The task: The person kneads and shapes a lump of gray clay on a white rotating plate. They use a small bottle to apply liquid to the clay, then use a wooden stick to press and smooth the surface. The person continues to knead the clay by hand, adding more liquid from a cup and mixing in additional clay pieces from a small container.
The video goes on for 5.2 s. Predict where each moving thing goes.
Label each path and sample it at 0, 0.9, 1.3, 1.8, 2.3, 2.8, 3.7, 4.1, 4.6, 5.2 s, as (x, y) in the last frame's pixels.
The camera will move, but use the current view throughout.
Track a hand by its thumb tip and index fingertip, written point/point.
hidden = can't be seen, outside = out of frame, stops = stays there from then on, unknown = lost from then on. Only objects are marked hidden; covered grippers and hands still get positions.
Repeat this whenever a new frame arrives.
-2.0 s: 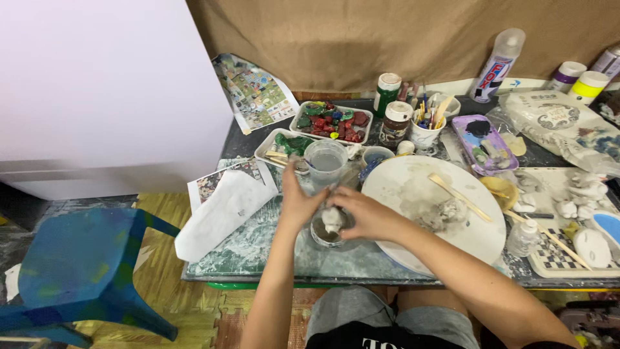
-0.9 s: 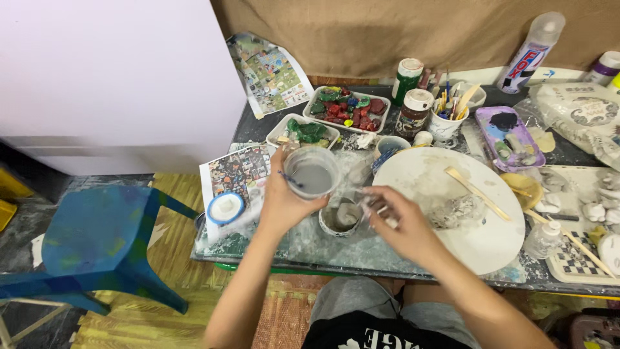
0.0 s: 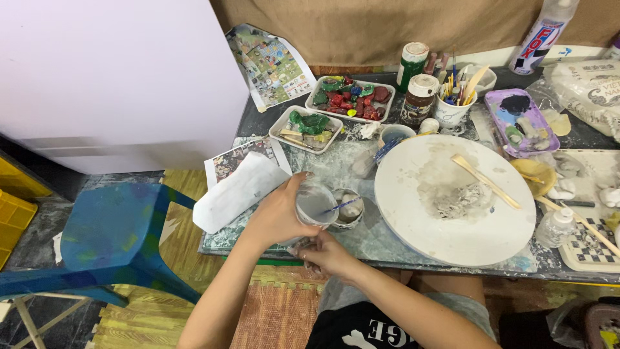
clear plastic cup with blue brush: (315, 207) (321, 207) (322, 206) (324, 205) (325, 206) (325, 206) (314, 146) (338, 141) (343, 150) (343, 150)
left hand: (316, 232)/(304, 173) (320, 225)/(313, 171) (321, 223)/(314, 172) (322, 223)/(314, 172) (323, 223)/(317, 173) (323, 225)/(316, 175) (327, 167)/(296, 122) (351, 156)/(319, 120) (408, 209)/(410, 179) (443, 217)/(443, 198)
right hand: (292, 252)/(298, 243) (291, 248)/(297, 238) (291, 248)/(297, 238) (291, 246)/(296, 236) (291, 247)/(296, 237) (291, 247)/(298, 236) (310, 258)/(310, 218) (446, 248)/(436, 220) (484, 209)/(485, 186) (477, 222)/(473, 186)

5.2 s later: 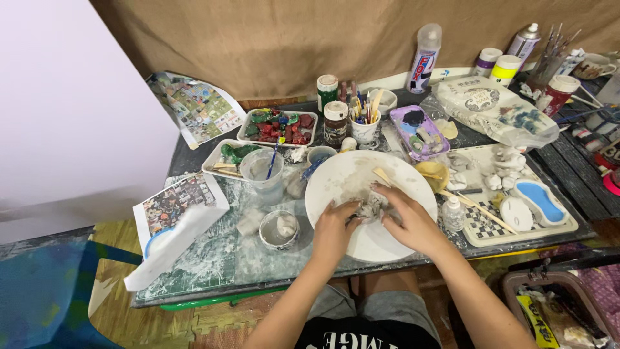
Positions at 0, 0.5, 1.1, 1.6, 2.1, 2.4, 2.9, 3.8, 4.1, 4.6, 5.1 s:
gray clay lump: (367, 208) (366, 206) (356, 201) (356, 194) (377, 201) (377, 203) (371, 187) (346, 199) hidden hidden hidden
left hand: (361, 220)/(358, 204) (360, 222)/(346, 190) (341, 222)/(319, 184) (356, 208)/(346, 183) (386, 210)/(384, 196) (385, 209)/(383, 197) (384, 195)/(373, 178) (324, 177)/(329, 163) (315, 179)/(328, 163) (305, 182)/(315, 165) (300, 185)/(307, 169)
right hand: (387, 218)/(378, 188) (386, 221)/(383, 182) (350, 209)/(351, 179) (364, 198)/(354, 178) (402, 173)/(391, 164) (400, 180)/(388, 170) (391, 179)/(381, 169) (347, 211)/(342, 199) (339, 214)/(336, 191) (342, 199)/(337, 174) (337, 214)/(327, 193)

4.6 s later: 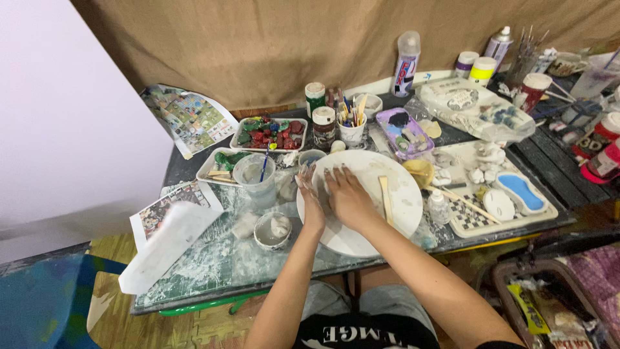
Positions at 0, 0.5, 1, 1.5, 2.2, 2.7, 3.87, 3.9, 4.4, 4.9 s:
gray clay lump: hidden hidden (336, 198) (335, 215) hidden hidden hidden hidden (352, 221) (353, 211)
left hand: (298, 182)/(308, 166) (293, 185)/(300, 170) (289, 191)/(295, 172) (288, 195)/(295, 174) (292, 196)/(300, 176) stops
right hand: (335, 196)/(329, 172) (330, 211)/(319, 191) (334, 201)/(330, 192) (335, 223)/(334, 211) (335, 211)/(340, 200) (330, 200)/(325, 181) (325, 190)/(323, 178) (323, 194)/(320, 182) (347, 180)/(342, 161) (349, 225)/(346, 199)

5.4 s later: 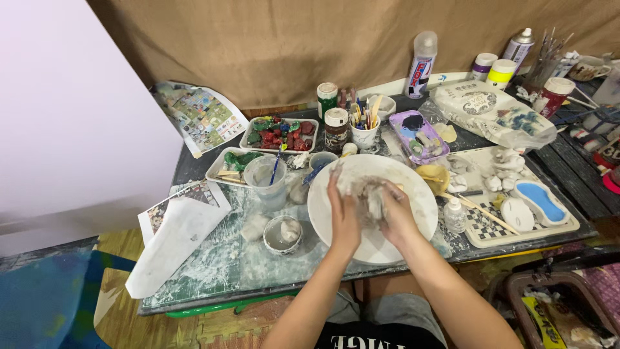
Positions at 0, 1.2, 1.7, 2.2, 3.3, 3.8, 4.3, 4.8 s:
gray clay lump: (376, 203) (376, 194) (381, 192) (359, 201) (378, 197) (368, 199) (360, 199) (377, 197)
left hand: (350, 196)/(337, 174) (367, 185)/(375, 175) (392, 189)/(350, 163) (359, 182)/(366, 173) (367, 192)/(326, 178) (370, 187)/(363, 172) (344, 186)/(365, 181) (342, 194)/(341, 172)
right hand: (380, 186)/(371, 181) (389, 180)/(361, 175) (394, 182)/(378, 177) (365, 195)/(370, 156) (375, 184)/(374, 181) (386, 195)/(379, 169) (360, 201)/(362, 169) (393, 176)/(382, 179)

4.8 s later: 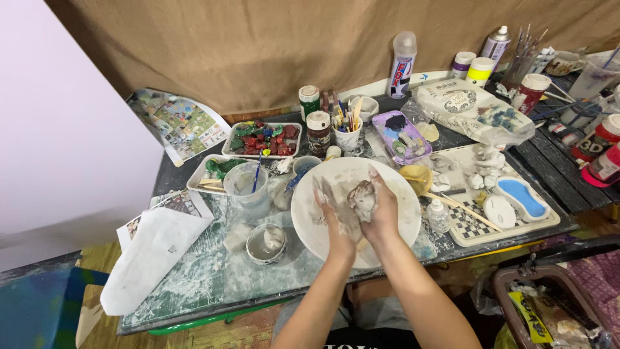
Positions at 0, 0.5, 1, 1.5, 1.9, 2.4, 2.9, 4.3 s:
gray clay lump: (362, 200) (351, 199) (357, 205) (356, 204) (339, 199) (341, 193) (362, 199) (368, 197)
left hand: (325, 199)/(324, 177) (368, 199)/(356, 182) (340, 192)/(348, 171) (339, 190)/(313, 178) (353, 189)/(349, 179) (346, 193)/(334, 171) (343, 189)/(330, 172) (351, 192)/(335, 175)
right hand: (376, 178)/(366, 181) (395, 185)/(359, 174) (368, 184)/(353, 177) (359, 184)/(355, 191) (359, 191)/(346, 175) (359, 186)/(357, 169) (374, 174)/(363, 177) (377, 180)/(365, 178)

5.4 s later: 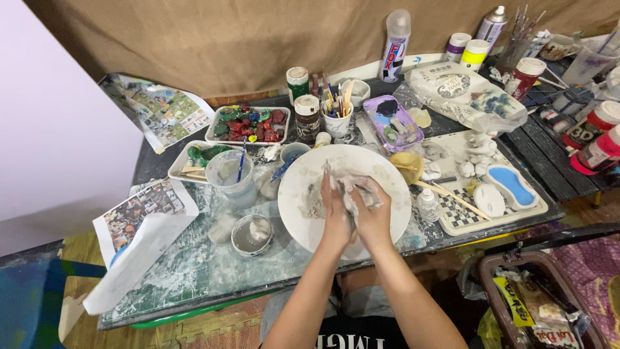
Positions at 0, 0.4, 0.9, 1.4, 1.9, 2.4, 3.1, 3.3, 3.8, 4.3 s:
gray clay lump: (353, 199) (364, 193) (331, 192) (337, 193) (347, 196) (340, 192) (350, 202) (354, 203) (341, 197) (352, 203)
left hand: (336, 187)/(326, 167) (353, 193)/(328, 167) (347, 187)/(337, 169) (347, 193)/(337, 168) (343, 195)/(320, 161) (332, 186)/(332, 171) (338, 182)/(330, 162) (344, 185)/(332, 162) (358, 191)/(336, 173) (343, 185)/(339, 170)
right hand: (353, 190)/(352, 183) (376, 162)/(369, 171) (376, 184)/(361, 155) (358, 178)/(352, 162) (355, 180)/(346, 175) (348, 186)/(352, 160) (359, 183)/(350, 168) (359, 181)/(346, 167) (366, 185)/(371, 169) (361, 185)/(359, 165)

